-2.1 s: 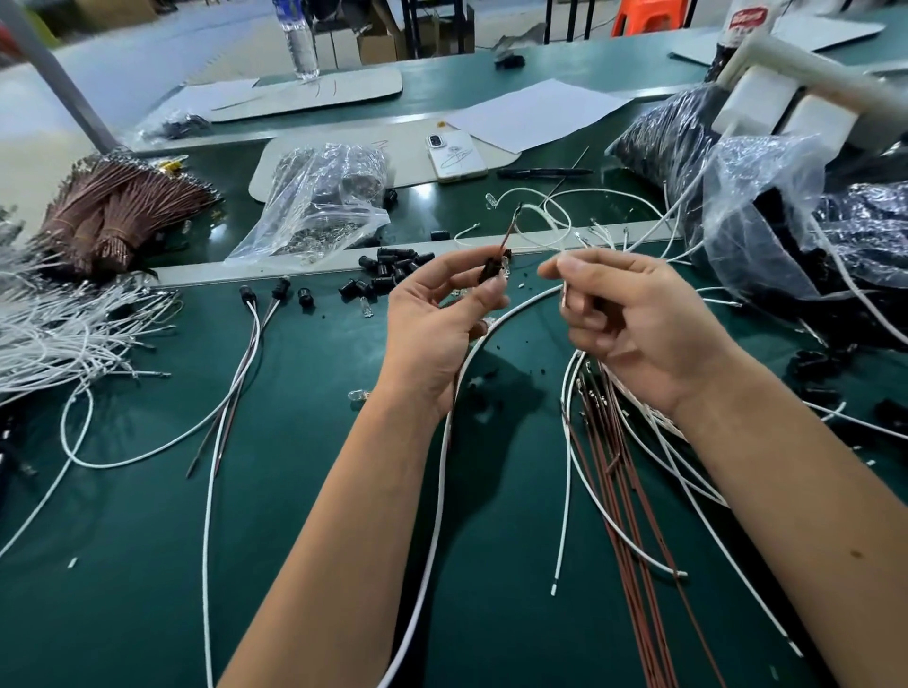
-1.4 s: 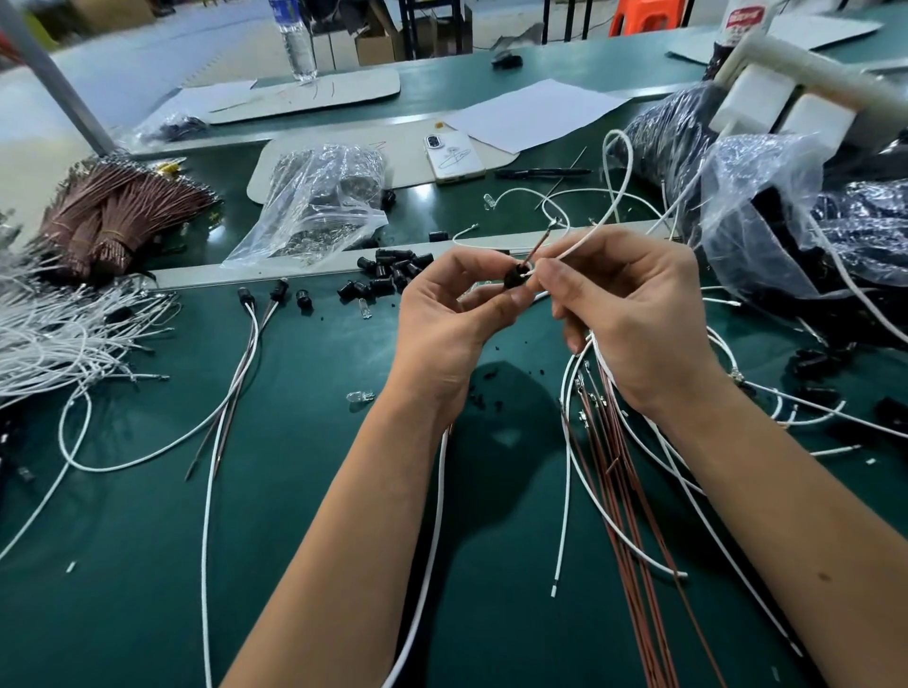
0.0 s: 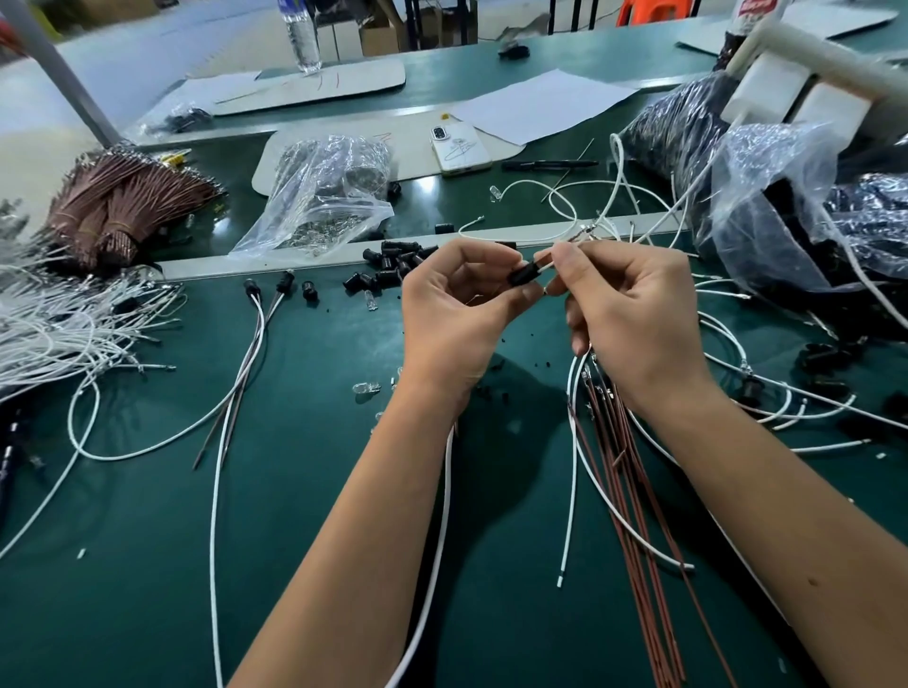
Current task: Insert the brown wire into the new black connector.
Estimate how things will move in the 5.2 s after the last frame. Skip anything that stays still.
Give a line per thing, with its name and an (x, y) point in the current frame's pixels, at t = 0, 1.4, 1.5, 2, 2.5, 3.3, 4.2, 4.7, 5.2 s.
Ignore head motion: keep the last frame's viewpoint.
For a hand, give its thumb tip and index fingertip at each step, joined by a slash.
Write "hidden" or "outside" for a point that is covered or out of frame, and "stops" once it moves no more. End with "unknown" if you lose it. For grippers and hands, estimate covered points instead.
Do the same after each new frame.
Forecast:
black connector socket: (524, 274) (508, 253) (518, 257) (506, 254) (513, 257) (512, 265) (545, 287) (553, 297) (566, 304)
short brown wire: (546, 260) (491, 350) (496, 350) (488, 327) (492, 331) (487, 342) (516, 370) (528, 378) (541, 384)
thin white wire: (617, 149) (578, 214) (576, 213) (551, 205) (509, 383) (506, 468) (522, 488) (558, 487) (562, 493)
left hand: (537, 299)/(513, 270) (517, 274)/(503, 259) (522, 275)/(513, 261) (507, 262)/(506, 250) (510, 264)/(511, 256) (512, 275)/(506, 262) (547, 308)/(542, 291) (548, 300)/(553, 290) (567, 329)/(561, 303)
right hand: (562, 241)/(547, 279) (517, 287)/(519, 296) (517, 284)/(523, 294) (500, 429)/(518, 432) (501, 405)/(522, 423) (476, 402)/(499, 439) (546, 265)/(548, 271) (553, 263)/(559, 274) (570, 244)/(571, 246)

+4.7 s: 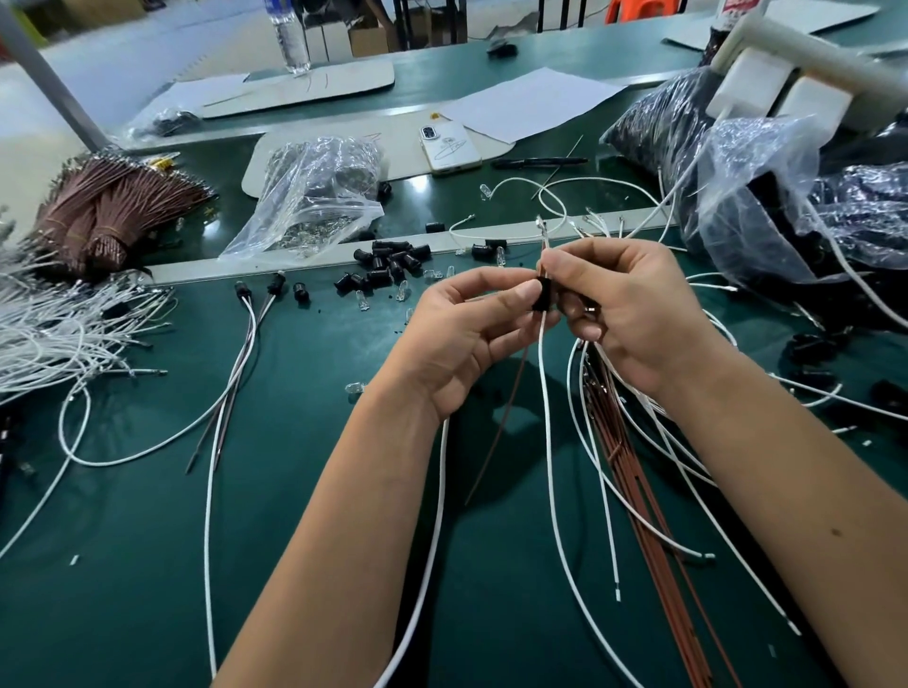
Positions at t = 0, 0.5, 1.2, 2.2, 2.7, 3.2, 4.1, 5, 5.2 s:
black connector socket: (542, 294) (555, 300) (551, 296) (552, 299) (555, 301) (519, 274) (501, 259) (521, 258) (519, 255)
short brown wire: (519, 374) (531, 380) (523, 379) (522, 379) (532, 379) (526, 360) (511, 344) (524, 339) (525, 336)
thin white wire: (550, 482) (555, 488) (565, 486) (559, 485) (561, 485) (563, 468) stops
left hand: (537, 296)/(542, 286) (557, 324)/(549, 299) (551, 321)/(547, 297) (548, 321)/(550, 299) (551, 323)/(550, 297) (523, 296)/(515, 269) (509, 286)/(499, 261) (523, 291)/(516, 255) (523, 288)/(513, 251)
right hand: (542, 260)/(547, 270) (557, 240)/(558, 242) (573, 246)/(558, 240) (569, 242)/(555, 243) (569, 244)/(556, 241) (522, 291)/(528, 306) (514, 365)/(525, 383) (521, 284)/(521, 289) (524, 277)/(521, 280)

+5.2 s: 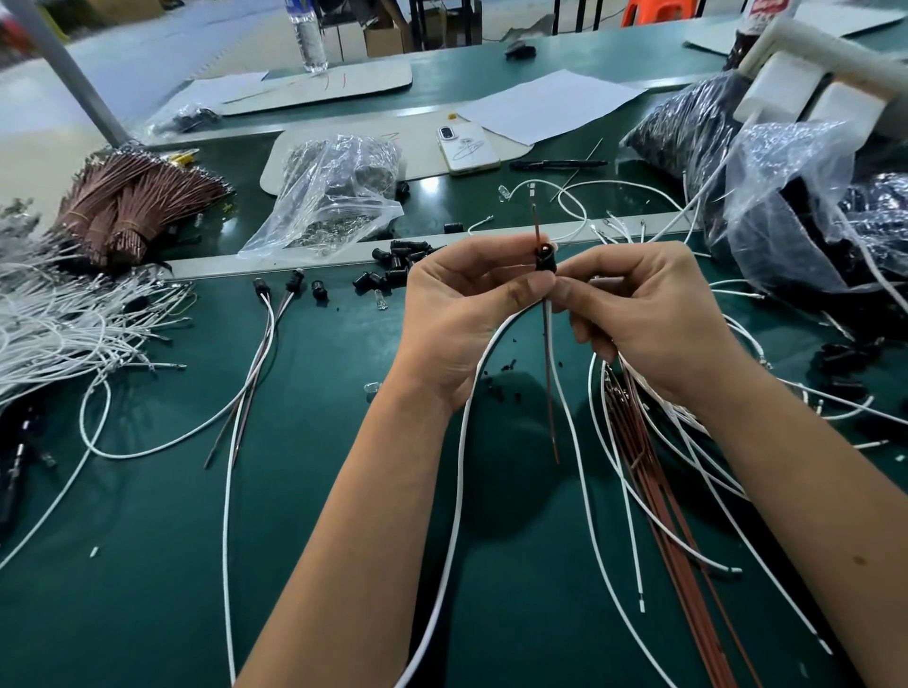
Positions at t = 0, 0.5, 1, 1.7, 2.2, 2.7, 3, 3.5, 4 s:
black connector socket: (545, 258) (544, 256) (538, 253) (534, 269) (536, 279) (540, 264) (536, 260) (534, 251) (552, 257)
short brown wire: (548, 340) (548, 339) (543, 335) (541, 353) (544, 359) (549, 348) (548, 346) (545, 353) (557, 376)
thin white wire: (582, 479) (587, 478) (587, 475) (581, 488) (612, 484) (587, 483) (583, 480) (579, 473) (574, 479)
left hand: (547, 292)/(538, 254) (547, 289)/(537, 252) (542, 283)/(522, 244) (538, 294)/(544, 273) (535, 290)/(535, 282) (535, 280)/(535, 268) (529, 278)/(532, 266) (528, 273)/(533, 255) (548, 280)/(545, 247)
right hand: (549, 281)/(546, 284) (547, 271)/(545, 279) (541, 278)/(545, 293) (541, 307)/(547, 325) (543, 313)/(551, 333) (524, 326)/(538, 346) (527, 309)/(535, 331) (524, 346)/(535, 355) (540, 298)/(542, 310)

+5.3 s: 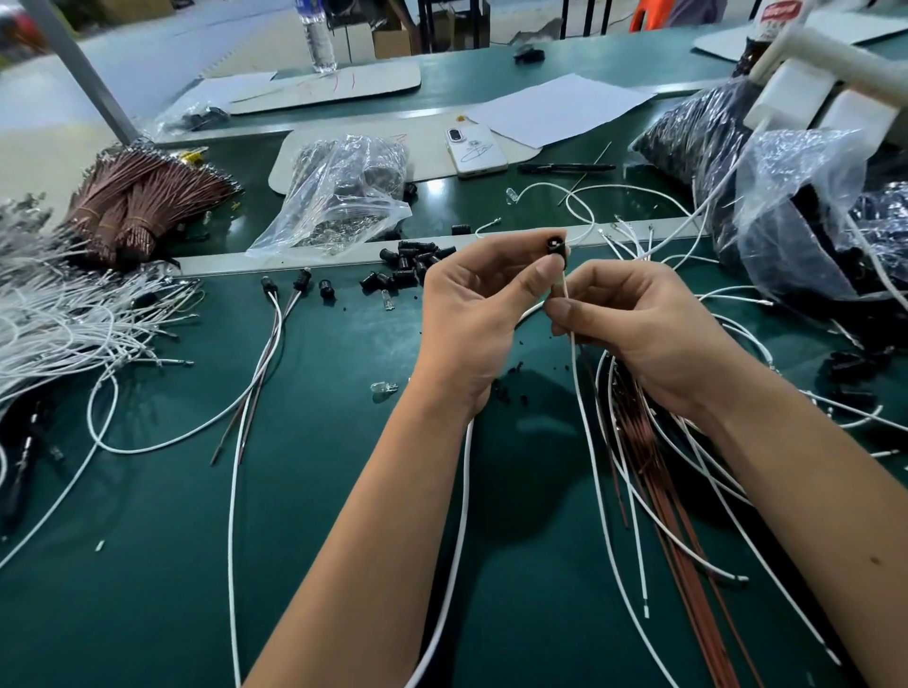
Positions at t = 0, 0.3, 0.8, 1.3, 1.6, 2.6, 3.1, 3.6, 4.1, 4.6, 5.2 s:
black connector socket: (556, 248) (561, 253) (569, 252) (571, 258) (541, 238) (542, 263) (552, 259) (551, 256) (554, 259) (571, 267) (580, 270)
short brown wire: (599, 390) (603, 390) (609, 395) (618, 397) (602, 375) (569, 402) (584, 400) (608, 394) (614, 395) (610, 398) (616, 388)
thin white wire: (596, 475) (599, 475) (600, 476) (619, 479) (606, 465) (595, 480) (580, 478) (613, 477) (613, 475) (621, 484) (632, 488)
left hand: (552, 274)/(553, 246) (555, 279)/(562, 238) (565, 279)/(563, 236) (565, 284)/(566, 253) (542, 267)/(542, 238) (549, 279)/(546, 272) (548, 283)/(544, 262) (555, 285)/(549, 255) (560, 286)/(552, 253) (577, 298)/(572, 261) (591, 304)/(582, 258)
right hand: (549, 310)/(551, 311) (556, 309)/(555, 308) (566, 290)/(560, 285) (574, 294)/(573, 299) (559, 288)/(552, 272) (548, 310)/(553, 321) (549, 295)/(550, 306) (558, 290)/(554, 303) (556, 299)/(571, 312) (570, 292)/(567, 280) (581, 295)/(576, 290)

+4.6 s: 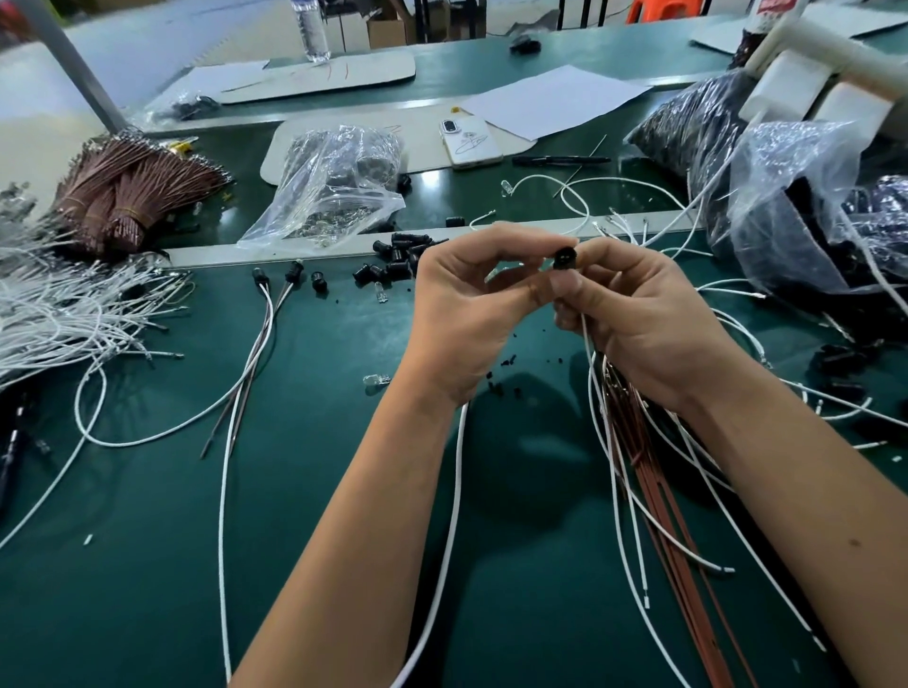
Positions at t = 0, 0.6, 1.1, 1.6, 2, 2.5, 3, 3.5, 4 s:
black connector socket: (565, 258) (574, 262) (554, 251) (564, 265) (554, 260) (339, 198) (409, 217) (531, 296) (538, 298)
thin white wire: (613, 475) (623, 480) (612, 473) (604, 480) (600, 476) (458, 489) (426, 521) (425, 548) (427, 548)
small clear bulb: hidden hidden hidden hidden hidden hidden (453, 378) (550, 288) (553, 293)
left hand: (571, 290)/(565, 253) (585, 296)/(576, 249) (565, 285)/(556, 258) (573, 297)/(558, 256) (566, 293)/(541, 259) (352, 218)/(360, 213) (412, 232)/(407, 229) (517, 312)/(524, 296) (522, 312)/(530, 298)
right hand: (563, 283)/(560, 272) (574, 287)/(570, 281) (562, 293)/(562, 301) (561, 289)/(555, 280) (547, 289)/(544, 288) (499, 306)/(496, 313) (446, 394)/(468, 375) (562, 285)/(555, 278) (560, 292)/(556, 293)

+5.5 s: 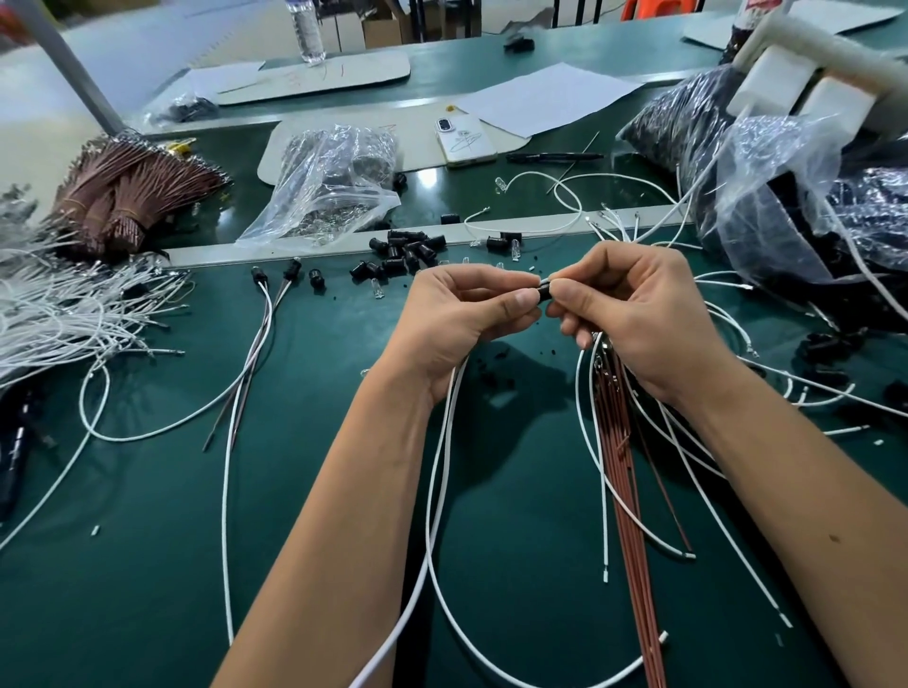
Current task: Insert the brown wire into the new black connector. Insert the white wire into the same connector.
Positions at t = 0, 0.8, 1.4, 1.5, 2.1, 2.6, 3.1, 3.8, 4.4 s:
black connector socket: (543, 291) (539, 264) (544, 129) (472, 145) (284, 238) (292, 254) (301, 269) stops
short brown wire: hidden hidden (348, 217) (275, 233) (170, 372) (205, 365) (241, 358) stops
thin white wire: (428, 532) (443, 514) (215, 348) (147, 364) (154, 477) (171, 468) (188, 459) stops
left hand: (530, 304)/(535, 288) (532, 273)/(530, 261) (324, 239)/(334, 278) (264, 267)/(267, 306) (184, 462)/(131, 483) (395, 301)/(367, 307) (484, 306)/(465, 302) (483, 252)/(498, 241) (500, 228)/(498, 199)
right hand: (549, 288)/(556, 291) (545, 264)/(541, 253) (564, 105)/(546, 121) (489, 125)/(465, 140) (279, 263)/(293, 261) (408, 227)/(407, 241) (567, 292)/(578, 303) (552, 304)/(559, 299) (566, 378)/(574, 367)

